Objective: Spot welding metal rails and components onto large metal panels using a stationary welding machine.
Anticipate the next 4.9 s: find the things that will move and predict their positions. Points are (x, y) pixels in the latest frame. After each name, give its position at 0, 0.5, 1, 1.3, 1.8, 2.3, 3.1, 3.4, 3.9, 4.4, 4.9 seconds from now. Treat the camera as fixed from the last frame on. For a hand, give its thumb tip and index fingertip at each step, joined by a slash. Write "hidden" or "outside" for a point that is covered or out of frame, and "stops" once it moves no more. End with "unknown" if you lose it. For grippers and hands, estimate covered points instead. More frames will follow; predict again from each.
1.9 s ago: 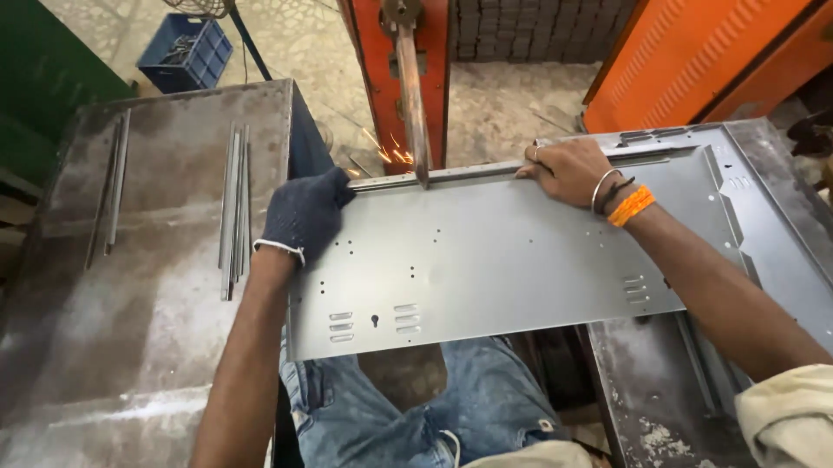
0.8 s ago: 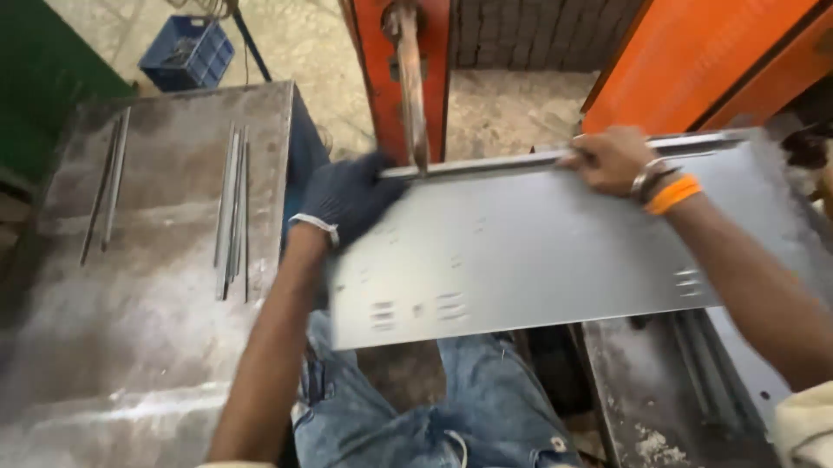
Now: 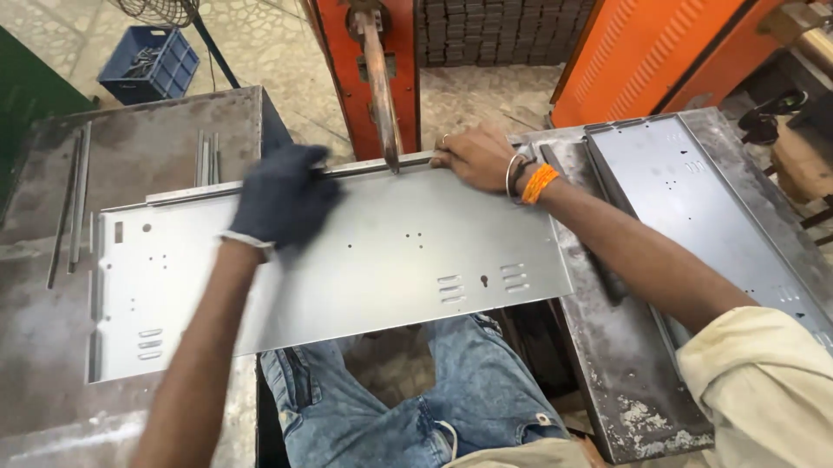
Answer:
grey louvered metal panel: (332, 266) (315, 271) (255, 282) (253, 288) (254, 286) (247, 282) (358, 374) (362, 387) (350, 392) (295, 406) outside
long flat metal bar: (332, 172) (282, 194) (224, 204) (216, 202) (205, 210) (215, 235) (301, 307) (306, 309) (312, 308) (488, 257) (422, 273)
thin metal channel rail: (351, 175) (270, 195) (213, 208) (212, 207) (200, 211) (201, 224) hidden hidden hidden (241, 357) outside
left hand: (342, 188)/(328, 154) (379, 180)/(371, 176) (338, 185)/(323, 184) (327, 189)/(312, 192) (316, 194)/(302, 197) (322, 208)/(305, 213) (394, 287)/(370, 287) (396, 302)/(382, 286) (393, 296)/(375, 287) (363, 315)/(348, 297) (161, 388)/(167, 386)
right hand: (434, 157)/(447, 159) (430, 169)/(436, 170) (435, 164)/(446, 160) (449, 166)/(442, 166) (440, 170)/(431, 170) (429, 186)/(425, 184) (449, 282)/(458, 239) (454, 282)/(462, 243) (407, 292)/(428, 267) (547, 247)/(552, 234) (499, 299)/(508, 298)

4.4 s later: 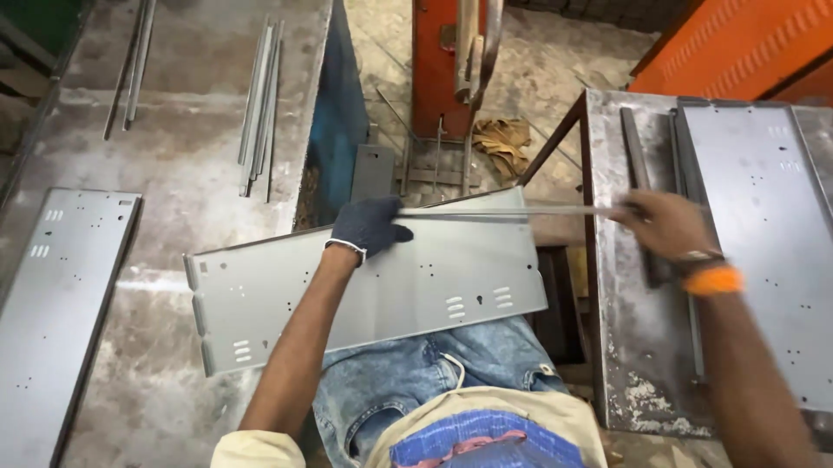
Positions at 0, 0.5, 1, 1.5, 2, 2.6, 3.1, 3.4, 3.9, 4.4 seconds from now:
grey louvered metal panel: (371, 283) (252, 339) (167, 373) (177, 321) stops
grey louvered metal panel: (768, 247) (768, 247) (768, 247) (768, 247) (768, 247) (677, 295) (597, 198) (490, 161) (453, 130) (436, 127)
long flat metal bar: (547, 211) (470, 214) (387, 242) (672, 272) (725, 273) (694, 233) (758, 179) (629, 135) (683, 168) (579, 76)
thin metal channel rail: (319, 231) (150, 338) (107, 349) hidden hidden hidden hidden (147, 263) stops
left hand: (409, 237)/(398, 217) (209, 258)/(213, 258) (274, 241)/(278, 234) (571, 249)/(574, 245) (595, 264)/(594, 264) (684, 290)/(683, 285) (586, 218)/(584, 192) (480, 202)/(473, 171) (387, 117)/(368, 79) (325, 22)/(321, 24)
right hand: (613, 214)/(621, 202) (543, 255)/(551, 257) (447, 261)/(458, 261) (665, 269)/(670, 266) (718, 269)/(728, 269) (688, 273)/(694, 272) (749, 250)/(717, 244) (616, 212)/(604, 191) (710, 210)/(691, 211) (573, 84)/(572, 71)

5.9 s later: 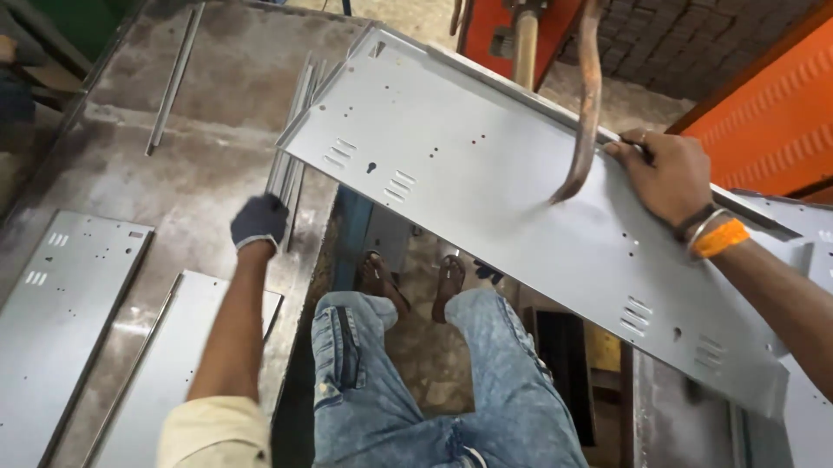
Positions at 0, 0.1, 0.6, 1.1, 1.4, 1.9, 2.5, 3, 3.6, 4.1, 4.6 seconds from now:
grey louvered metal panel: (534, 214) (533, 210) (526, 203) (531, 204) (535, 207) (542, 210) (545, 211) (547, 215) (521, 205) (507, 208) (524, 228)
long flat metal bar: (599, 133) (600, 129) (593, 126) (604, 131) (608, 134) (610, 133) (597, 132) (597, 130) (559, 124) (540, 127) (544, 133)
thin metal rail: (294, 202) (298, 190) (303, 220) (309, 231) (328, 243) (346, 63) (331, 63) stops
thin metal channel rail: hidden hidden hidden hidden hidden hidden (289, 134) (291, 139) (281, 308) (337, 211) (520, 139)
left hand: (283, 207)/(280, 209) (295, 228)/(284, 228) (301, 296)/(302, 298) (316, 299)/(320, 306) (320, 294)/(322, 294) (326, 214)/(336, 214) (286, 207)/(277, 197) (285, 223)/(275, 223) (275, 340)/(285, 338) (155, 287)/(153, 279) (432, 155)/(416, 144)
right hand: (615, 145)/(619, 139) (617, 145)/(621, 137) (609, 141)/(615, 135) (614, 147)/(625, 143) (618, 147)/(626, 140) (616, 145)/(621, 136) (623, 148)/(626, 140) (628, 148)/(627, 136) (594, 132)/(603, 133) (577, 128)/(584, 122) (582, 132)/(575, 125)

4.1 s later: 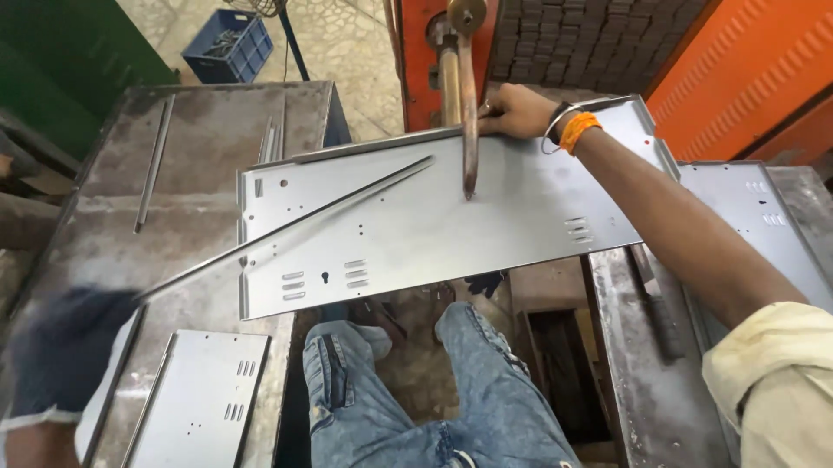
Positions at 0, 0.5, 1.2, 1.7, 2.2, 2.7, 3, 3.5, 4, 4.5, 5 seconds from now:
thin metal channel rail: (286, 227) (429, 142) (448, 139) (447, 140) (445, 141) (444, 141) (443, 140) (446, 139) (437, 139) stops
left hand: (129, 309)/(128, 304) (344, 161)/(328, 155) (287, 157)/(287, 157) (268, 133)/(277, 125) (269, 137)/(280, 125) (275, 147)/(286, 142) (285, 151)/(288, 144) (302, 156)/(302, 149) (302, 150)/(297, 143) stops
right hand: (477, 126)/(485, 121) (478, 128)/(474, 124) (480, 136)/(501, 132) (471, 142)/(492, 134) (466, 141)/(483, 133) (465, 141)/(487, 133) (462, 142)/(485, 133) (495, 130)/(504, 121) (597, 120)/(603, 110) (590, 124)/(590, 115) (596, 123)/(604, 123)

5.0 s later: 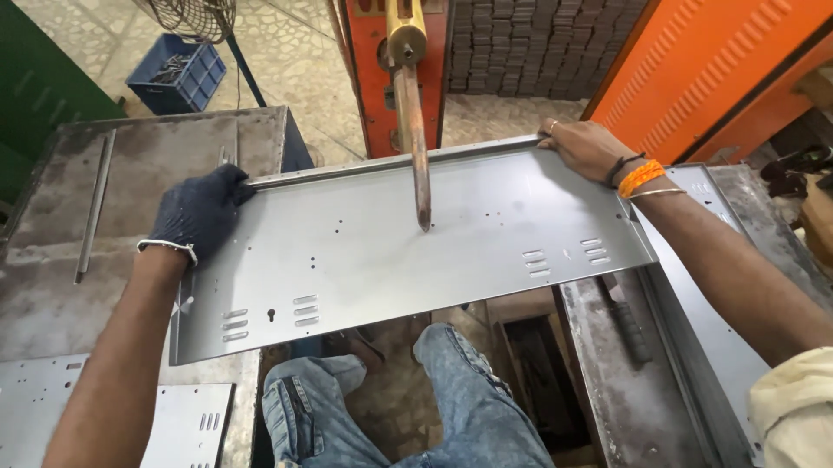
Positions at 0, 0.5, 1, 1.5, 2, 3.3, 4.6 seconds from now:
grey louvered metal panel: (410, 244) (411, 245) (421, 288) (438, 304) (478, 289) (588, 288) (348, 316)
long flat metal bar: (393, 160) (394, 164) (402, 199) (420, 213) (480, 198) (580, 198) (376, 214)
thin metal channel rail: (388, 166) (389, 170) (396, 205) (414, 220) (474, 206) (574, 206) (395, 216)
left hand: (249, 188)/(241, 181) (246, 190)/(244, 184) (247, 229)/(248, 221) (258, 248)/(255, 240) (323, 219)/(320, 209) (380, 191)/(389, 164) (396, 232)/(369, 232)
right hand: (543, 139)/(551, 137) (544, 144)/(549, 146) (572, 179)/(574, 176) (586, 195)/(588, 195) (502, 207)/(518, 203) (586, 206)/(614, 205) (460, 209)/(471, 208)

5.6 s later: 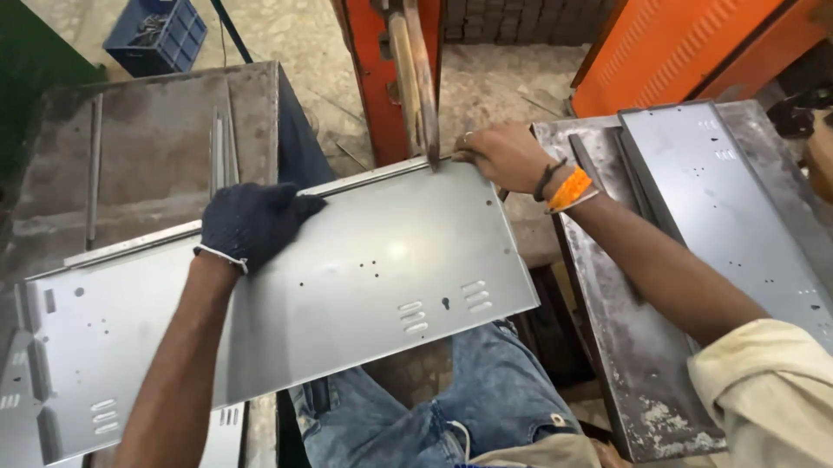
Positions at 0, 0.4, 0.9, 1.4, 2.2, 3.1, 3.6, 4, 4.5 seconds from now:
grey louvered metal panel: (293, 299) (301, 307) (354, 346) (361, 341) (329, 371) outside hidden hidden hidden
grey louvered metal panel: (726, 221) (726, 221) (726, 221) (726, 221) (726, 221) (726, 221) (726, 221) (726, 221) outside
long flat metal bar: (202, 226) (308, 202) (301, 306) (384, 274) (564, 241) (402, 316) (631, 289) (711, 304) (675, 285)
thin metal channel rail: (195, 235) (340, 200) hidden hidden (322, 298) outside hidden hidden hidden
left hand: (318, 203)/(299, 204) (335, 215)/(307, 218) (396, 288)/(367, 282) (391, 298)/(374, 280) (333, 312)/(317, 295) (268, 334)/(270, 327) (575, 314)/(565, 288) (606, 315)/(601, 307) (652, 293)/(659, 299)
right hand: (462, 156)/(462, 154) (473, 150)/(471, 146) (462, 279)/(453, 243) (465, 261)/(461, 242) (630, 254)/(642, 244) (447, 331)/(462, 327) (620, 296)/(628, 296) (684, 291)/(709, 289) (670, 285)/(683, 288)

